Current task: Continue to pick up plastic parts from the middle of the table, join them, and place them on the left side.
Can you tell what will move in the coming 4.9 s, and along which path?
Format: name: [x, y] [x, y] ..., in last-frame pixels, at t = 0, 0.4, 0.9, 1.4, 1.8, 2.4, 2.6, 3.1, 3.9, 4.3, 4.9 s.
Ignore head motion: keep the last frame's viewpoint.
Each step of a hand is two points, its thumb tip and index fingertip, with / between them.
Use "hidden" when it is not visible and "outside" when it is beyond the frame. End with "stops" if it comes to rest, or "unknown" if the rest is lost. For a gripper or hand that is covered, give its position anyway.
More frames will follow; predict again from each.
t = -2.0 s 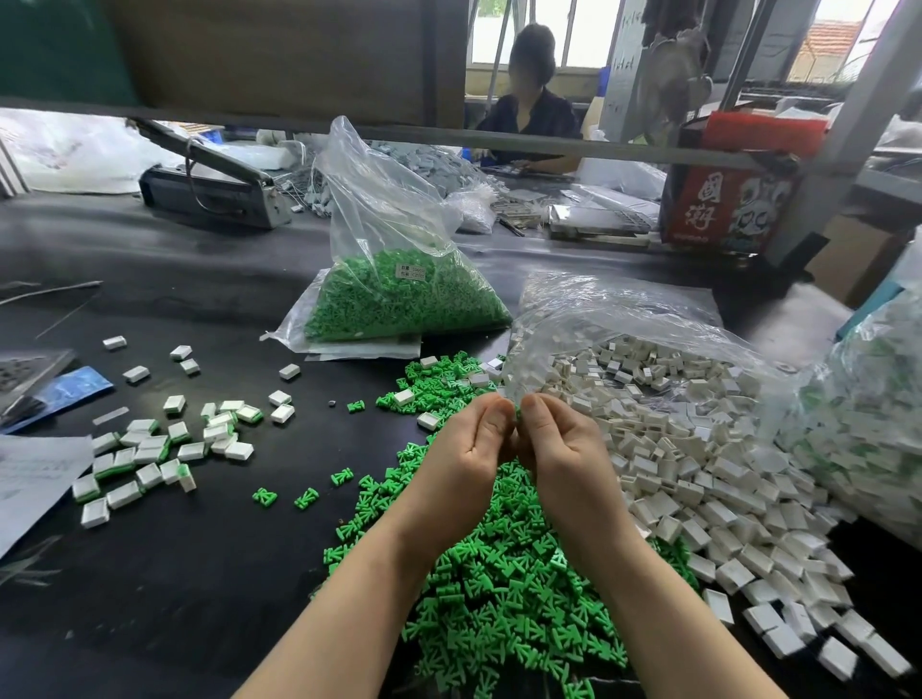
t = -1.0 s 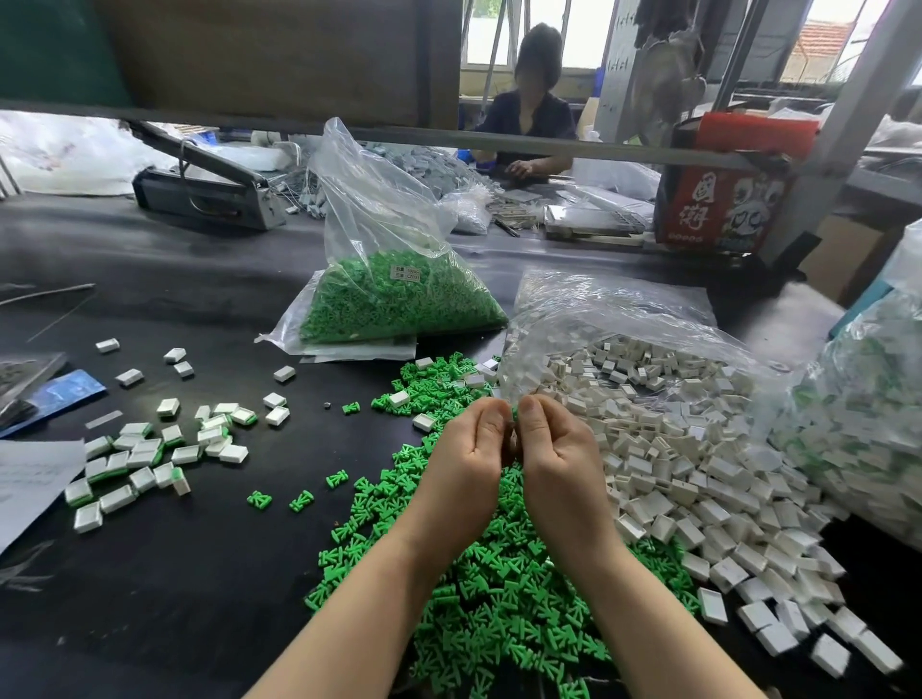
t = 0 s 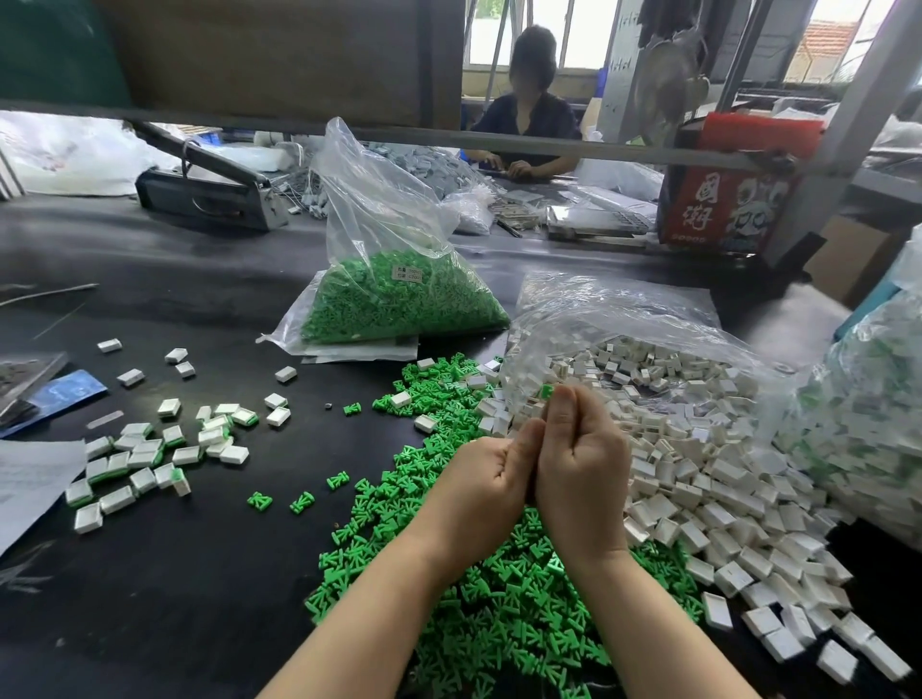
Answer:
green plastic clip: [546, 391] [564, 382] [517, 400] [526, 395] hidden hidden hidden hidden hidden hidden [515, 389]
white plastic cap: hidden [528, 416] [505, 400] [509, 406] [511, 410] hidden hidden hidden hidden [506, 400] [512, 407]
left hand: [553, 420]/[546, 498] [523, 406]/[538, 446] [500, 400]/[513, 442] [507, 396]/[502, 437] [504, 397]/[496, 440] [511, 417]/[507, 450] [511, 424]/[502, 458] [508, 405]/[503, 445] [503, 404]/[502, 444] [514, 407]/[539, 440] [509, 391]/[546, 407]
right hand: [560, 386]/[540, 422] [576, 378]/[554, 417] [526, 387]/[521, 438] [538, 386]/[529, 438] [517, 397]/[524, 446] [506, 414]/[498, 456] [510, 423]/[529, 466] [507, 403]/[493, 442] [506, 402]/[492, 442] [521, 405]/[516, 390] [493, 424]/[513, 366]

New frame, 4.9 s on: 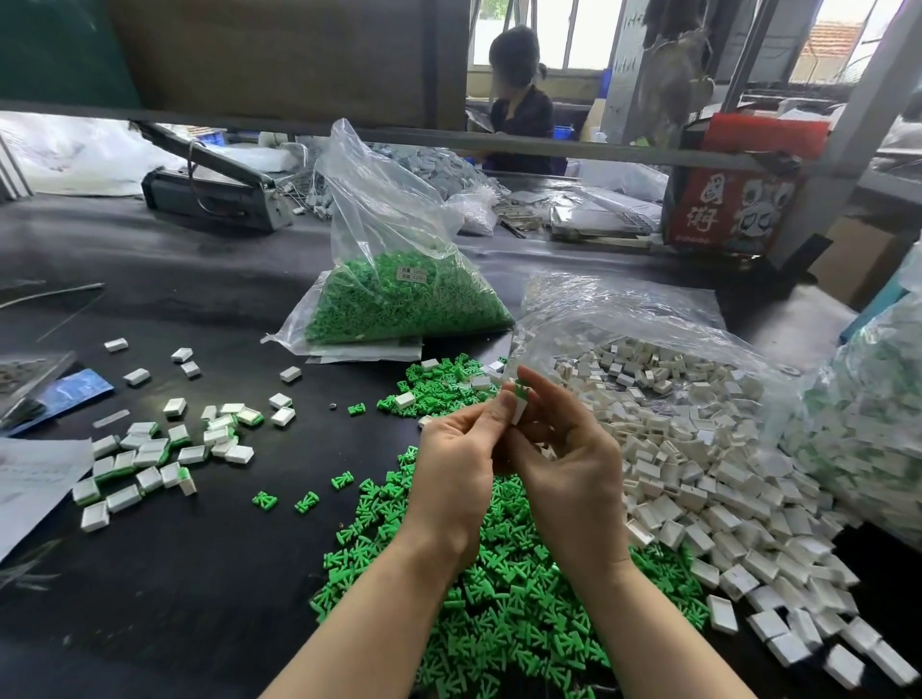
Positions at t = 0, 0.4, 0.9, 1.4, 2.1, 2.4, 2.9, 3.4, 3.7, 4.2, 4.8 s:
green plastic clip: [520, 391] [517, 389] [531, 391] [516, 389] [527, 394] [528, 389] [526, 399] [525, 402] [519, 395] [514, 398] [517, 418]
left hand: [514, 392]/[551, 408] [508, 393]/[545, 407] [518, 403]/[544, 404] [503, 392]/[535, 400] [515, 399]/[552, 407] [513, 395]/[549, 403] [513, 399]/[546, 407] [512, 402]/[540, 411] [507, 395]/[539, 413] [509, 398]/[519, 415] [492, 420]/[506, 420]
right hand: [498, 425]/[518, 367] [509, 426]/[516, 373] [542, 398]/[538, 381] [505, 425]/[518, 380] [503, 422]/[527, 379] [501, 417]/[531, 352] [506, 423]/[514, 376] [514, 428]/[516, 375] [507, 428]/[510, 369] [524, 404]/[522, 385] [516, 422]/[518, 410]

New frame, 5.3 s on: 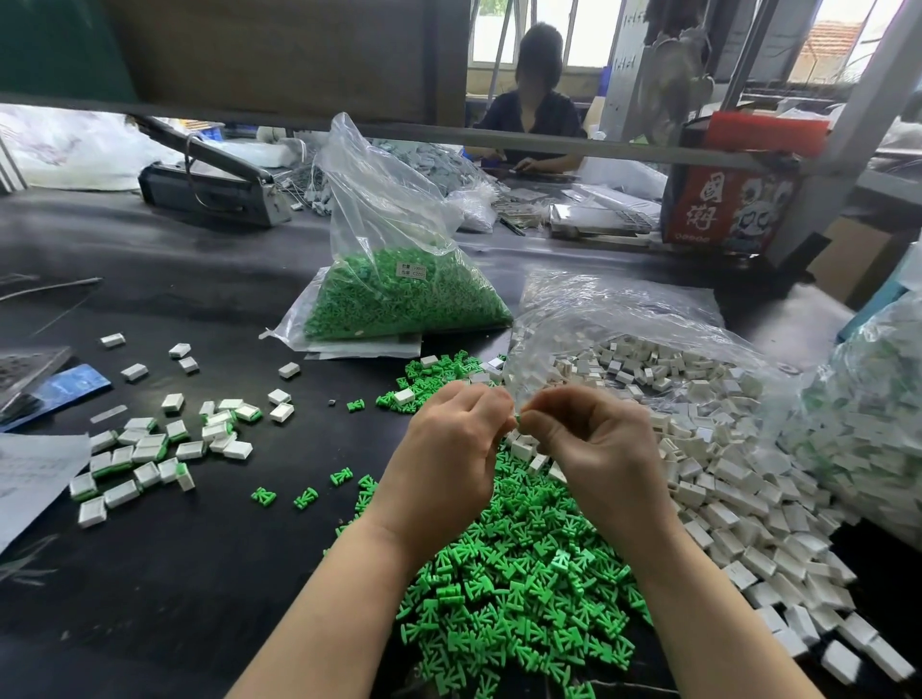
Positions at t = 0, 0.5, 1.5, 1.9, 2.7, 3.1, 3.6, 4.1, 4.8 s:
green plastic clip: hidden hidden [572, 396] [547, 408] [539, 391] [521, 399] [520, 408] [529, 397] [523, 406]
white plastic cap: hidden hidden hidden hidden [521, 414] [505, 398] [499, 382] [515, 401] [514, 408]
left hand: [488, 422]/[502, 421] [491, 422]/[505, 426] [493, 434]/[494, 412] [490, 445]/[486, 434] [536, 431]/[513, 422] [526, 404]/[516, 383] [494, 393]/[504, 372] [527, 410]/[526, 392] [518, 419]/[517, 402]
right hand: [517, 421]/[517, 411] [514, 420]/[513, 414] [579, 400]/[576, 400] [551, 407]/[553, 409] [550, 396]/[549, 384] [532, 407]/[529, 398] [527, 407]/[526, 399] [541, 397]/[543, 382] [523, 414]/[527, 403]

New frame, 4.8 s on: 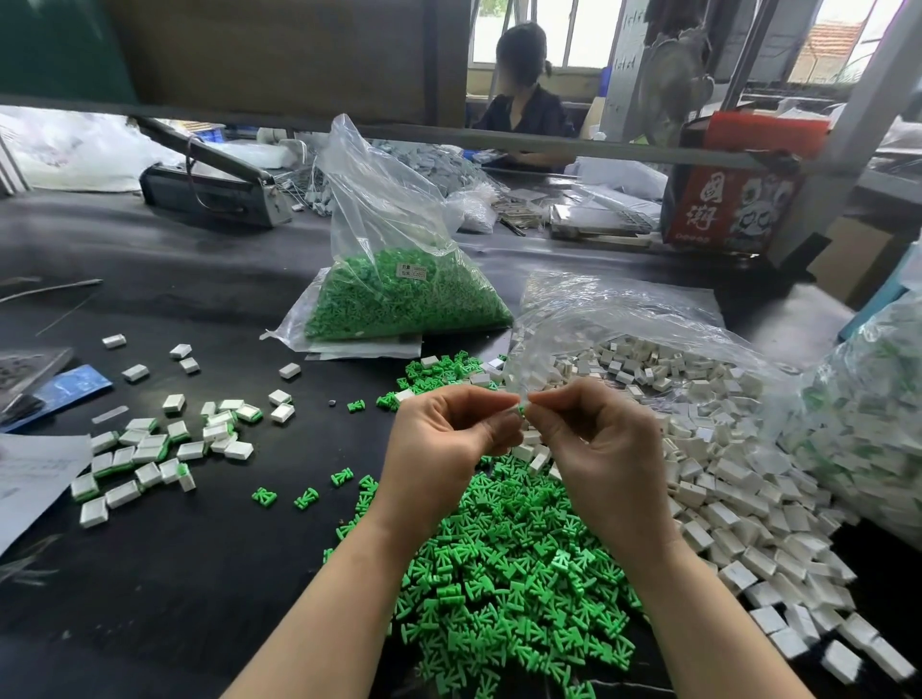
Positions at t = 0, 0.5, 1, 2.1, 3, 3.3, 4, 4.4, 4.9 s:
green plastic clip: [523, 406] [525, 405] hidden hidden [530, 408] [536, 406] [537, 404] [530, 390] [542, 386]
left hand: [518, 419]/[517, 402] [514, 413]/[522, 395] [511, 410]/[515, 451] [518, 446]/[501, 479] [515, 410]/[516, 450] [522, 407]/[533, 451] [533, 398]/[555, 432] [526, 389]/[547, 428] [513, 388]/[519, 430]
right hand: [523, 414]/[527, 403] [522, 406]/[526, 431] [521, 410]/[529, 446] [509, 447]/[521, 484] [543, 390]/[504, 412] [545, 389]/[478, 392] [540, 396]/[506, 392] [538, 388]/[488, 377] [529, 404]/[503, 379]

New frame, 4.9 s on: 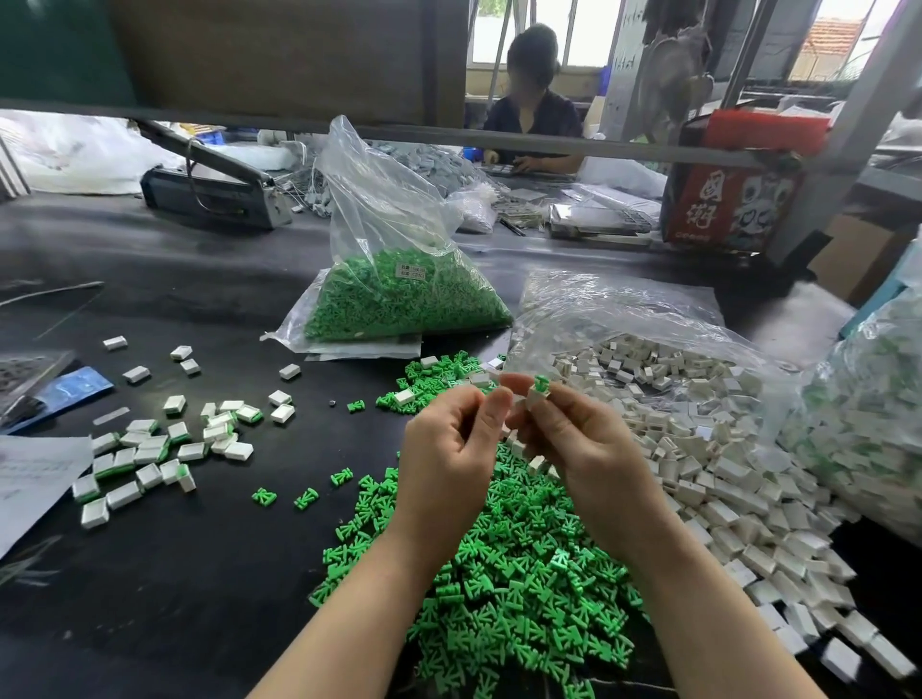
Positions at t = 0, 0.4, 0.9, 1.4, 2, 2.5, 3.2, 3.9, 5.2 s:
green plastic clip: [540, 385] [531, 402] [519, 425] [539, 427] [540, 428] [536, 423] [531, 405] hidden [453, 375]
white plastic cap: hidden hidden hidden hidden hidden [540, 424] [538, 408] [507, 396] [459, 377]
left hand: [511, 388]/[517, 429] [498, 397]/[506, 418] [520, 395]/[540, 416] [532, 423]/[570, 407] [540, 425]/[568, 402] [525, 420]/[559, 388] [548, 420]/[554, 391] [501, 400]/[514, 383] [467, 385]/[459, 365]
right hand: [527, 404]/[502, 379] [496, 423]/[489, 401] [531, 387]/[487, 424] [551, 391]/[503, 418] [558, 386]/[506, 423] [550, 377]/[499, 414] [556, 382]/[503, 412] [511, 400]/[505, 419] [496, 419]/[511, 395]

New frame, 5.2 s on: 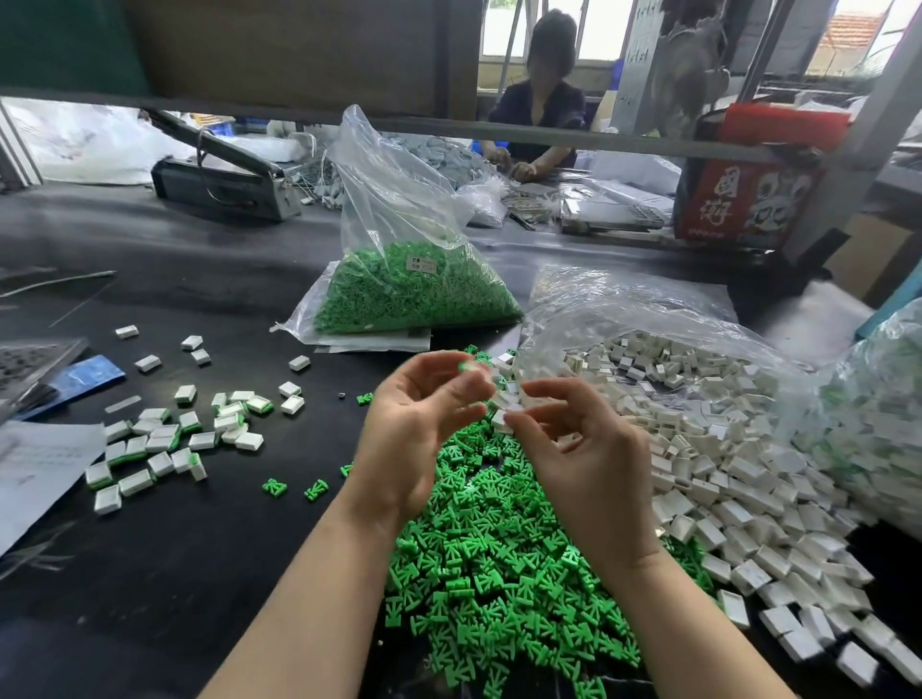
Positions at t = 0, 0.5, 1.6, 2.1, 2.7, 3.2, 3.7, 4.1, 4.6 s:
white plastic cap: [477, 370] hidden [247, 422] stops
white plastic cap: hidden hidden [517, 420] [501, 393] [478, 389] [484, 392] [511, 397] [519, 398] [516, 405]
green plastic clip: hidden hidden hidden hidden hidden [514, 431] [539, 393] [532, 394] [526, 403]
left hand: [480, 379]/[472, 358] [226, 403]/[255, 384] [519, 436]/[521, 418] [514, 406]/[510, 393] [501, 402]/[495, 384] [502, 405]/[497, 381] [519, 407]/[514, 395] [526, 410]/[523, 397] [519, 414]/[520, 399]
right hand: [509, 414]/[525, 390] [536, 441]/[540, 438] [519, 423]/[524, 417] [516, 440]/[514, 424] [505, 456]/[509, 452] [515, 440]/[515, 422] [553, 404]/[549, 388] [543, 403]/[545, 382] [528, 410]/[536, 393]

